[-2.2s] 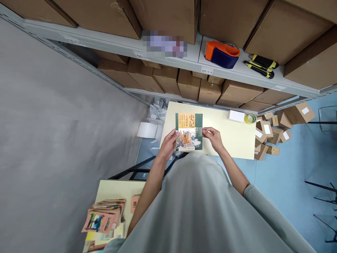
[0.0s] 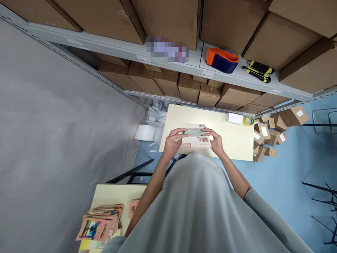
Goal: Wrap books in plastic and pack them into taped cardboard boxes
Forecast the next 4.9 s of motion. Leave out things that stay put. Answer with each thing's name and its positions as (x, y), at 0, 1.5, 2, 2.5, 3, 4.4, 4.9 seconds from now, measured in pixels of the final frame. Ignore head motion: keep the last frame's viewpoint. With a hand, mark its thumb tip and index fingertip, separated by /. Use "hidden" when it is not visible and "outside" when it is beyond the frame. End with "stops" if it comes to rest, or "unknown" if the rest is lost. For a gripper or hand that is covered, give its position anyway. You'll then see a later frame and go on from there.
green and orange illustrated book: (194, 136) (197, 133) (195, 131) (196, 126) (197, 133) stops
left hand: (188, 137)/(187, 136) (188, 136)/(187, 135) (186, 136)/(184, 134) (197, 138)/(198, 136) (176, 133)/(177, 133) (188, 140)/(185, 135) (184, 134)/(187, 131)
right hand: (202, 137)/(204, 137) (204, 137)/(202, 135) (203, 134)/(201, 131) (194, 133)/(194, 129) (204, 134)/(202, 132) (205, 137)/(204, 133) (208, 131)/(204, 130)

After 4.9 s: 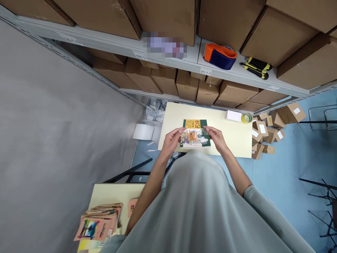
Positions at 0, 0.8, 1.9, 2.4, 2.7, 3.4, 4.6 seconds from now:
green and orange illustrated book: (195, 133) (192, 129) (174, 115) stops
translucent plastic wrap sheet: hidden hidden (179, 135) (179, 135) (183, 138) (185, 138) (214, 137)
left hand: (183, 130)/(185, 129) (175, 127)/(181, 132) (165, 121)/(165, 116) (159, 133)/(157, 129) (161, 135)/(161, 135) (159, 137)/(160, 137) (186, 138)/(185, 138)

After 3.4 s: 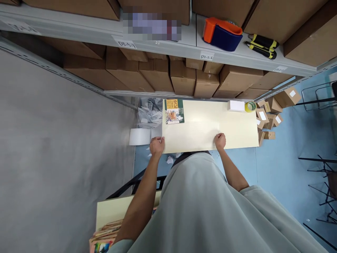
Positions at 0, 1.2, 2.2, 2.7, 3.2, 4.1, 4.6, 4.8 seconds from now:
green and orange illustrated book: (174, 111) (174, 111) (174, 111) (174, 111) (174, 111) (173, 111) (176, 105) (183, 100)
translucent plastic wrap sheet: (190, 136) (225, 129) (207, 133) (194, 132) (192, 131) (199, 131) (206, 130) (206, 130)
left hand: (161, 139)/(162, 139) (191, 135)/(190, 136) (174, 139)/(174, 139) (162, 143)/(161, 142) (159, 144)/(160, 144) (166, 121)/(164, 117) (169, 109)/(169, 108) (176, 105)/(175, 103)
right hand: (218, 135)/(217, 135) (251, 128)/(251, 130) (202, 128)/(199, 128) (176, 131)/(174, 128) (171, 126)/(171, 124) (181, 125)/(181, 119) (187, 123)/(187, 119) (195, 122)/(192, 122)

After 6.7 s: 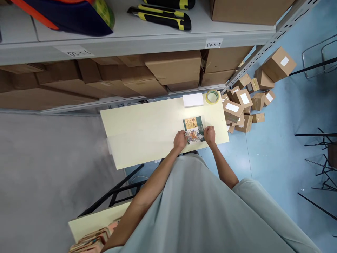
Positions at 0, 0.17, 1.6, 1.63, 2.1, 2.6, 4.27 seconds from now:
green and orange illustrated book: (194, 129) (195, 129) (182, 135) (181, 134) (182, 133) (183, 133) (164, 139)
translucent plastic wrap sheet: (168, 138) (168, 138) (176, 137) (176, 137) (177, 136) (179, 135) (163, 140)
left hand: (186, 137)/(186, 134) (188, 137)/(187, 134) (173, 137)/(172, 134) (172, 137)/(172, 135) (170, 137)/(170, 135) (175, 139)/(176, 135) (155, 146)/(157, 143)
right hand: (207, 129)/(206, 130) (207, 128)/(207, 129) (188, 137)/(188, 135) (189, 136)/(189, 134) (188, 133)/(190, 132) unknown

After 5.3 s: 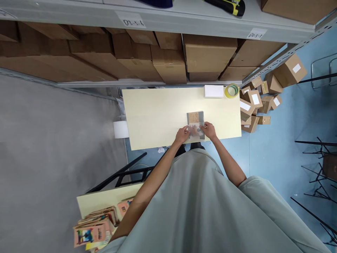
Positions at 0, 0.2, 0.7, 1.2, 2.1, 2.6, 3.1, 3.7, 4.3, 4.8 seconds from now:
green and orange illustrated book: (196, 125) (192, 126) (177, 128) (175, 127) (194, 122) stops
translucent plastic wrap sheet: (196, 125) (192, 126) (177, 128) (175, 127) (194, 122) stops
yellow and black utility knife: (226, 5) (226, 5) (226, 5) (226, 5) (226, 5) (226, 5) outside (193, 91) (185, 119) (184, 117)
left hand: (190, 132)/(189, 127) (187, 131)/(188, 128) (170, 130)/(171, 129) (167, 132)/(168, 129) (181, 126)/(174, 116) (175, 138)/(169, 114) (175, 138)/(169, 114) (178, 139)/(171, 115) (180, 139)/(171, 113) (178, 123)/(177, 112)
right hand: (200, 126)/(203, 128) (195, 127)/(197, 128) (185, 128)/(186, 127) (182, 125)/(184, 126) (205, 119)/(204, 118) (218, 58)/(217, 56) outside (194, 97)/(196, 91) (186, 125)/(188, 117) (182, 121)/(185, 113)

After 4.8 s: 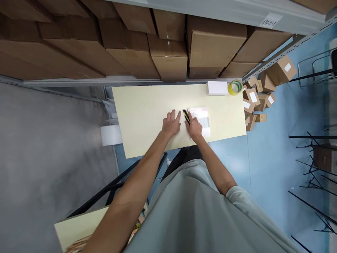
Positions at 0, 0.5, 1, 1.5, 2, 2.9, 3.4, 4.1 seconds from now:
yellow and black utility knife: (187, 117) (187, 116) (187, 115) (187, 119) (188, 127) (193, 146) (208, 122) outside
right hand: (186, 120)/(188, 112) (186, 120)/(189, 111) (188, 122)/(189, 112) (192, 125)/(190, 115) (194, 134)/(191, 123) (199, 155)/(194, 143) (208, 129)/(211, 118) outside

